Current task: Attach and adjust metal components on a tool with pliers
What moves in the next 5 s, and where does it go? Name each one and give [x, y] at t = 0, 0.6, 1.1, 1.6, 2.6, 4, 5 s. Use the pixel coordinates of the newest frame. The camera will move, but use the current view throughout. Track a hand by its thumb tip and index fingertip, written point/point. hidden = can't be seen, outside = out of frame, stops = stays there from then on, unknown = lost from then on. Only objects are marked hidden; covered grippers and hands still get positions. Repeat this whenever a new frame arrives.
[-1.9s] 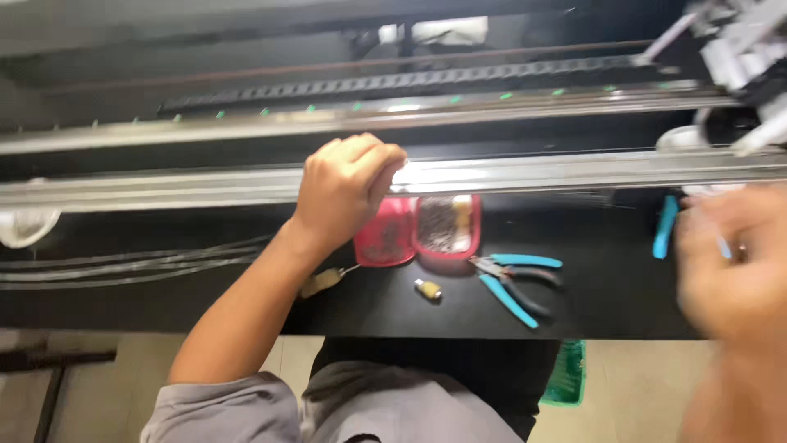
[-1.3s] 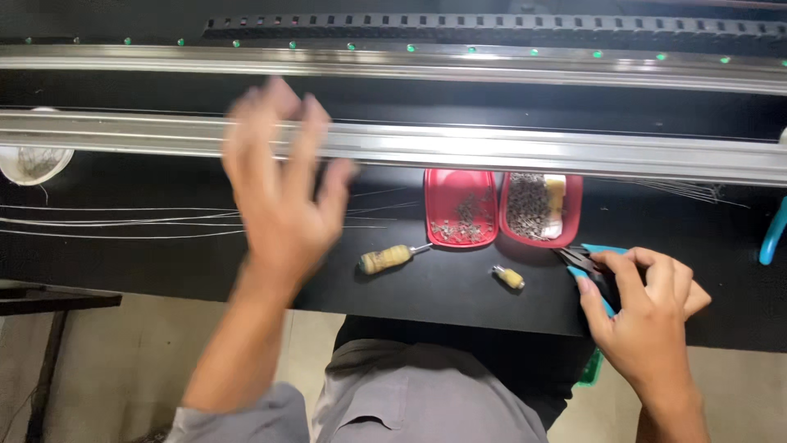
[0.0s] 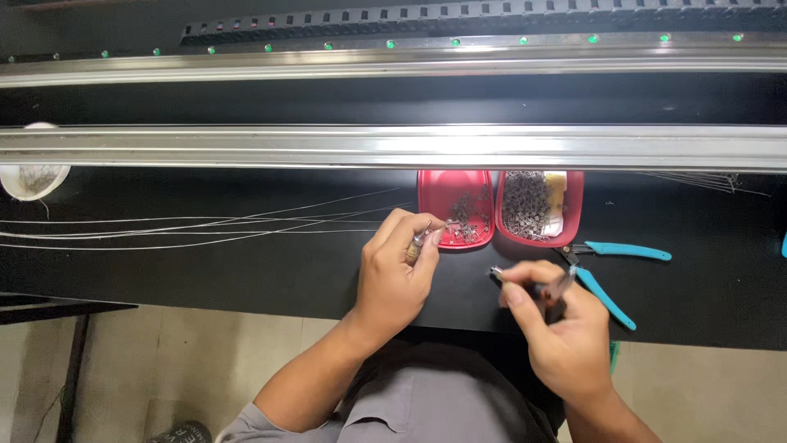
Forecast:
black-handled flat-nose pliers: [552, 295] [549, 273] [545, 276] [535, 270] [517, 263] [473, 308] [465, 312]
long wooden-handled pin tool: [414, 247] hidden hidden [399, 242] [433, 297] [449, 301] [424, 318]
tiny metal wire component: hidden hidden hidden hidden [439, 255] [428, 280] [430, 286]
left hand: [432, 231]/[440, 230] [429, 239]/[433, 228] [436, 227]/[444, 215] [433, 217]/[438, 220] [415, 277]/[427, 250] [397, 286]/[407, 272] [410, 295]/[419, 276]
right hand: [512, 287]/[506, 279] [499, 259]/[500, 250] [498, 262]/[498, 254] [487, 252]/[486, 246] [456, 252]/[453, 250] [452, 312]/[440, 285] [450, 312]/[438, 294]

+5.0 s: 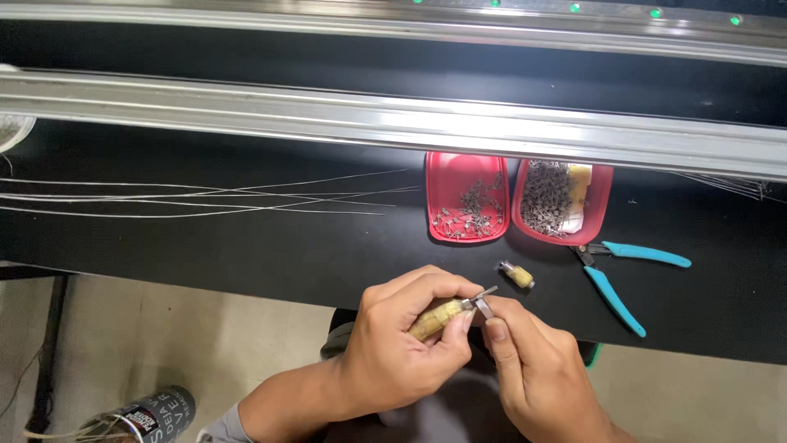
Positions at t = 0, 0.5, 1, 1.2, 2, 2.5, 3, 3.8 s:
black-handled flat-nose pliers: [489, 316] [505, 315] [545, 358] [552, 380] [661, 360] outside [632, 442] [540, 337]
long wooden-handled pin tool: [440, 316] [458, 319] [557, 259] [535, 237] [532, 364] outside outside [497, 362]
tiny metal wire component: [477, 299] [495, 299] hidden hidden hidden hidden hidden hidden
tiny metal wire component: hidden hidden hidden hidden [607, 360] outside outside [540, 326]
left hand: [459, 313]/[473, 292] [479, 318]/[496, 298] [564, 261]/[607, 216] [541, 250]/[555, 224] [581, 364]/[580, 363] outside outside [521, 353]/[540, 337]
right hand: [495, 329]/[477, 305] [515, 329]/[494, 319] [562, 377]/[536, 372] [566, 401]/[539, 394] [613, 370]/[589, 349] outside [570, 436]/[568, 422] [551, 356]/[528, 320]

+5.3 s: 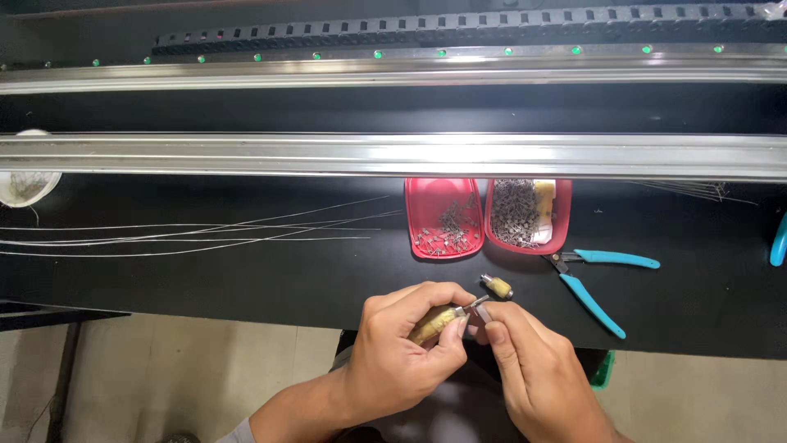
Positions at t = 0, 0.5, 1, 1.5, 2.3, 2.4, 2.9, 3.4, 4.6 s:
black-handled flat-nose pliers: [486, 317] [521, 321] [527, 330] [540, 318] [550, 328] [552, 332] [556, 329] [542, 327] [481, 331]
long wooden-handled pin tool: [437, 322] [469, 255] [432, 231] [407, 252] [424, 317] [426, 320] [445, 355] [436, 346] [431, 347]
tiny metal wire component: hidden hidden hidden hidden [483, 323] [485, 332] [504, 331] [488, 326] [471, 318]
left hand: [459, 321]/[469, 306] [469, 261]/[495, 217] [428, 238]/[422, 237] [442, 243]/[441, 254] [465, 317]/[466, 323] [467, 325]/[471, 326] [478, 348]/[501, 332] [465, 340]/[486, 324] [452, 337]/[464, 318]
right hand: [494, 330]/[475, 329] [531, 335]/[510, 337] [537, 342]/[515, 348] [502, 306]/[501, 307] [503, 317]/[493, 305] [504, 327]/[496, 320] [518, 323]/[510, 322] [501, 326]/[504, 302] [490, 346]/[469, 323]

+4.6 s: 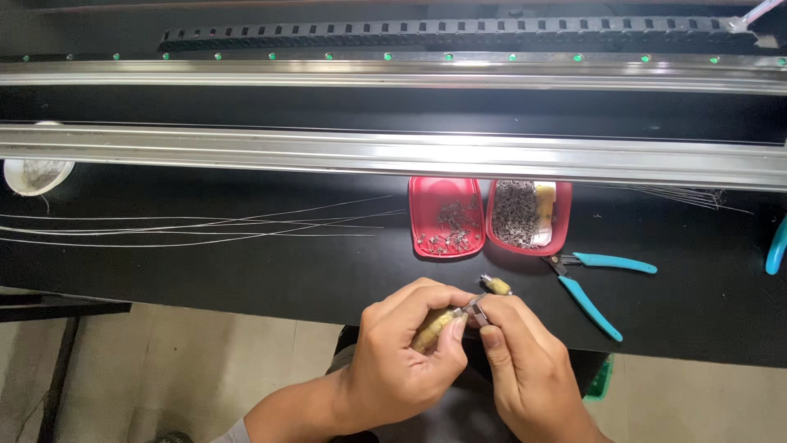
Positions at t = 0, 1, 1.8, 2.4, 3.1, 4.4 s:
black-handled flat-nose pliers: [482, 319] [488, 317] [507, 324] [538, 317] [566, 333] [491, 314]
long wooden-handled pin tool: [435, 327] [443, 322] [445, 232] [424, 271] [447, 337] [451, 313]
tiny metal wire component: hidden hidden hidden [481, 282] [511, 320] [481, 296]
left hand: [455, 319]/[467, 301] [461, 321]/[476, 306] [449, 239]/[446, 234] [462, 266]/[469, 282] [475, 335]/[497, 311] [461, 312]/[476, 292]
right hand: [491, 332]/[471, 312] [496, 326]/[481, 338] [516, 334]/[498, 346] [492, 301]/[499, 292] [518, 323]/[525, 317] [499, 327]/[480, 329]

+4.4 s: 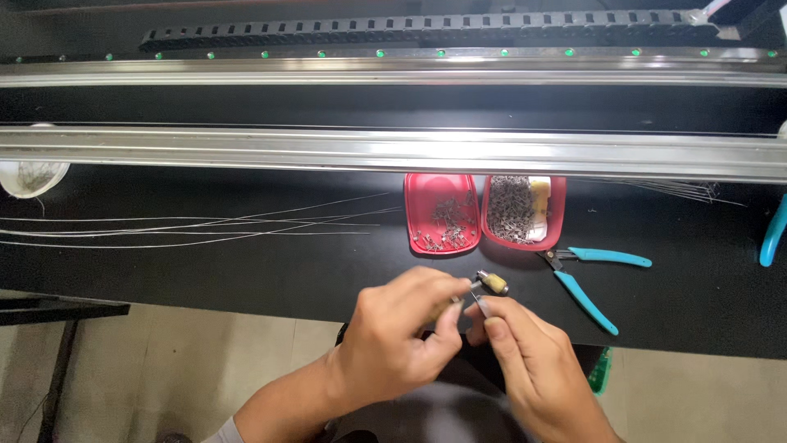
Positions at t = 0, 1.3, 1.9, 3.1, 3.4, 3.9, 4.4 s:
black-handled flat-nose pliers: [484, 311] [483, 314] [511, 336] [553, 307] [542, 314] [496, 314] [484, 315]
long wooden-handled pin tool: [443, 310] [438, 319] [452, 228] [441, 319] [444, 327] [434, 317] [455, 311]
tiny metal wire component: hidden hidden hidden [503, 292] [493, 310] [482, 296] [477, 300]
left hand: [453, 309]/[467, 289] [458, 318]/[472, 301] [451, 240]/[471, 196] [477, 322]/[483, 286] [473, 325]/[487, 311] [458, 310]/[476, 297] [457, 312]/[470, 295]
right hand: [492, 323]/[473, 326] [491, 322]/[479, 340] [507, 353]/[482, 313] [512, 300]/[514, 294] [499, 310]/[496, 304] [499, 327]/[483, 304] [491, 327]/[474, 321]

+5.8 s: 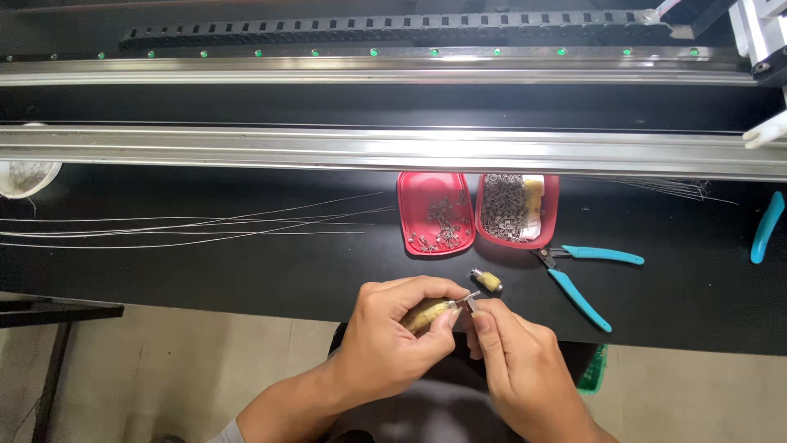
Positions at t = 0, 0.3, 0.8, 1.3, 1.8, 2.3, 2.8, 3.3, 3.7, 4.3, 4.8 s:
black-handled flat-nose pliers: [475, 309] [491, 310] [481, 321] [482, 319] [502, 314] [495, 266] [536, 264] [510, 286] [483, 299] [483, 306] [468, 310]
long wooden-handled pin tool: [429, 316] [427, 286] [414, 217] [422, 221] [390, 214] [409, 237] [437, 264] [430, 289] [429, 309] [437, 302] [424, 316]
tiny metal wire component: hidden hidden hidden hidden [434, 211] [454, 240] [495, 251] [474, 270] [474, 283] [470, 286] [461, 295]
left hand: [450, 314]/[464, 298] [447, 285]/[461, 270] [425, 222]/[410, 226] [431, 227]/[417, 223] [425, 208]/[419, 218] [446, 239]/[439, 251] [457, 259]/[472, 239] [456, 288]/[471, 272] [455, 302]/[465, 285] [449, 304]/[463, 286] [444, 307]/[459, 294]
right hand: [482, 319]/[471, 343] [499, 320]/[482, 339] [488, 333]/[476, 351] [473, 333]/[477, 344] [473, 313]/[483, 324] [463, 253]/[461, 248] [499, 253]/[497, 252] [481, 306]/[490, 254] [491, 310]/[477, 288] [493, 321]/[469, 313] [475, 323]/[463, 309]

